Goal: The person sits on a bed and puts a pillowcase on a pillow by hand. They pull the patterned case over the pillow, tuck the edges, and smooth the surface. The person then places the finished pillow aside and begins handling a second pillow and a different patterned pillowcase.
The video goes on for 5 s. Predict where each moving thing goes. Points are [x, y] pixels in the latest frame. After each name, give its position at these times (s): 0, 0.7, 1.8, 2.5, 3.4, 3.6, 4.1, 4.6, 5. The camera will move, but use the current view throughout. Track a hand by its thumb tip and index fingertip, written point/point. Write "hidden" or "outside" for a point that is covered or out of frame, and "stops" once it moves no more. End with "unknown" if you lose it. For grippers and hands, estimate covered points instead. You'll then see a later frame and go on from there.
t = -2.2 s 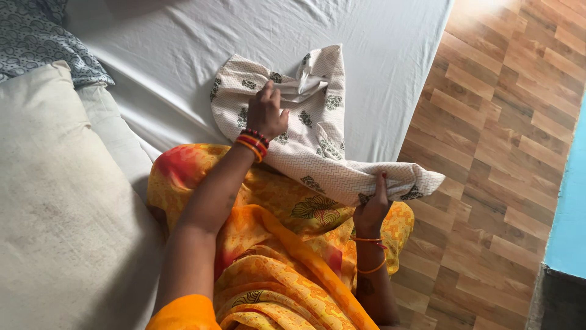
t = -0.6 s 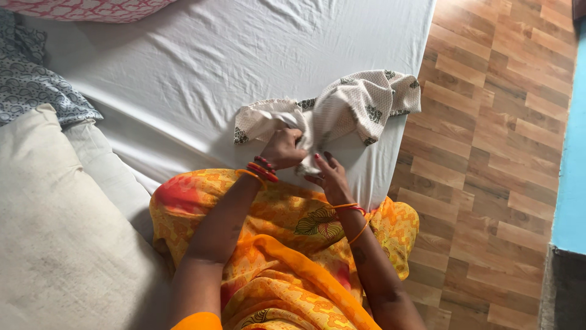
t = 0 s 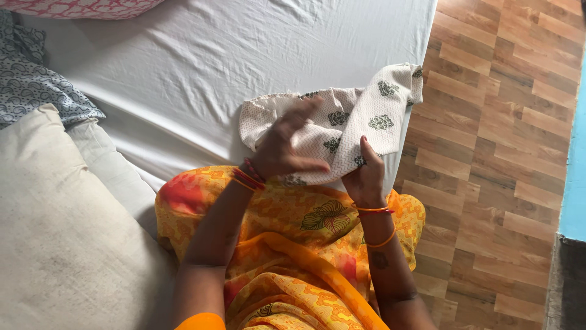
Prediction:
white pillowcase with green leaf print: [337, 130] [333, 170] [340, 104] [334, 105] [326, 110] [344, 115] [348, 143] [343, 143] [353, 89]
left hand: [323, 169]/[315, 105] [281, 199]/[293, 202] [269, 122]/[268, 108] [262, 99]/[258, 93] [260, 119]/[249, 100] [300, 134]/[304, 131] [315, 201]/[308, 189] [306, 188]/[300, 179] [293, 117]/[290, 112]
right hand: [366, 139]/[350, 130] [381, 135]/[373, 128] [404, 131]/[416, 127] [365, 159]/[375, 138] [343, 163]/[360, 141] [339, 164]/[358, 143] [387, 171]/[385, 166] [365, 138]/[365, 134] [390, 7]/[393, 14]

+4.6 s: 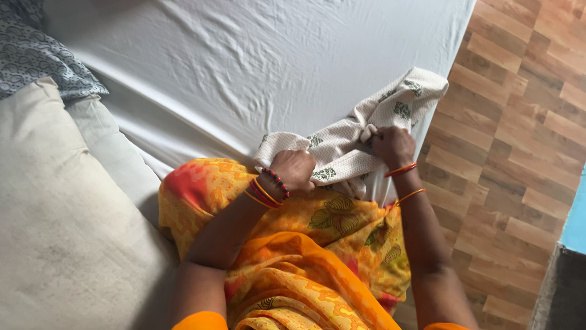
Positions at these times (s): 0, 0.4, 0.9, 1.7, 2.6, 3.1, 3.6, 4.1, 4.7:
white pillowcase with green leaf print: [350, 139] [368, 84] [339, 48] [338, 65] [334, 75] [335, 70] [341, 67] [335, 60] [332, 63]
left hand: [308, 186]/[303, 176] [303, 112]/[300, 106] [256, 72]/[231, 48] [304, 168]/[300, 156] [244, 106]/[239, 100] [228, 99]/[225, 97] [241, 93]/[213, 70] [277, 80]/[274, 81] [245, 55]/[250, 46]
right hand: [373, 136]/[374, 132] outside/[421, 3] [349, 36]/[368, 2] [328, 173]/[331, 162] [335, 166]/[331, 150] [325, 171]/[322, 151] [304, 169]/[308, 150] [312, 159]/[309, 159] [329, 149]/[324, 135]

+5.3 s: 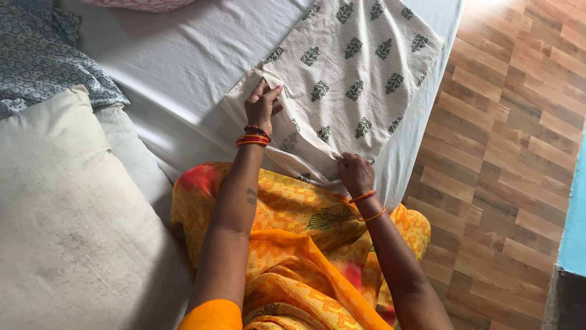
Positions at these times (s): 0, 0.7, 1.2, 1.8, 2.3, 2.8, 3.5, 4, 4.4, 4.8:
white pillowcase with green leaf print: [337, 87] [337, 76] [355, 89] [354, 63] [358, 67] [355, 76] [362, 63] [360, 59] [357, 61] [362, 64]
large off-white pillow: [73, 220] [73, 220] [71, 264] [189, 231] [188, 245] [178, 253] [187, 235] [192, 227] [174, 239] [186, 236]
left hand: [279, 88]/[271, 76] [255, 97]/[251, 92] [109, 109]/[79, 91] [335, 260]/[333, 245] [281, 100]/[257, 72] [305, 153]/[301, 141] [267, 73]/[267, 75] [269, 93]/[263, 87] [278, 106]/[274, 102] [324, 107]/[325, 99]
right hand: [341, 161]/[343, 154] [318, 177]/[320, 166] [330, 175]/[334, 167] [343, 163]/[353, 144] [346, 157]/[351, 153] [350, 146]/[352, 149] [356, 159]/[363, 152] [347, 149]/[360, 136] [309, 119]/[316, 106] [331, 105]/[332, 99]

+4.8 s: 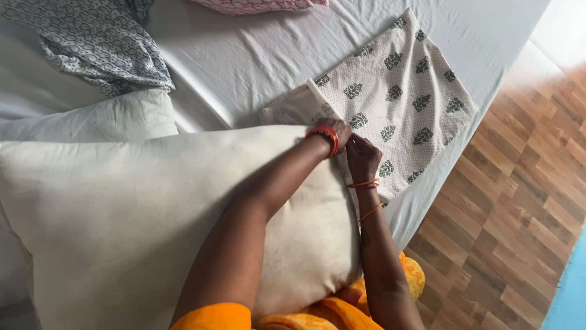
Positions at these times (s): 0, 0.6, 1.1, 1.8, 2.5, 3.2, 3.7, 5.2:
white pillowcase with green leaf print: [385, 110] [388, 104] [389, 104] [385, 105] [385, 121] [397, 119] [397, 119] [376, 107]
large off-white pillow: [179, 229] [187, 219] [183, 208] [182, 212] [198, 200] [202, 210] [199, 228] [176, 200]
left hand: [341, 139]/[343, 133] [311, 91]/[307, 88] [311, 101]/[321, 87] [311, 93]/[306, 84] [341, 233]/[356, 205] [374, 244]/[372, 240] [306, 113]/[308, 101] [297, 118]/[299, 108]
right hand: [349, 139]/[351, 134] [351, 157]/[353, 145] [349, 168]/[347, 158] [362, 182]/[363, 181] [375, 179]/[373, 179] [368, 181]/[368, 178] [359, 181]/[362, 180] [314, 108]/[311, 103]

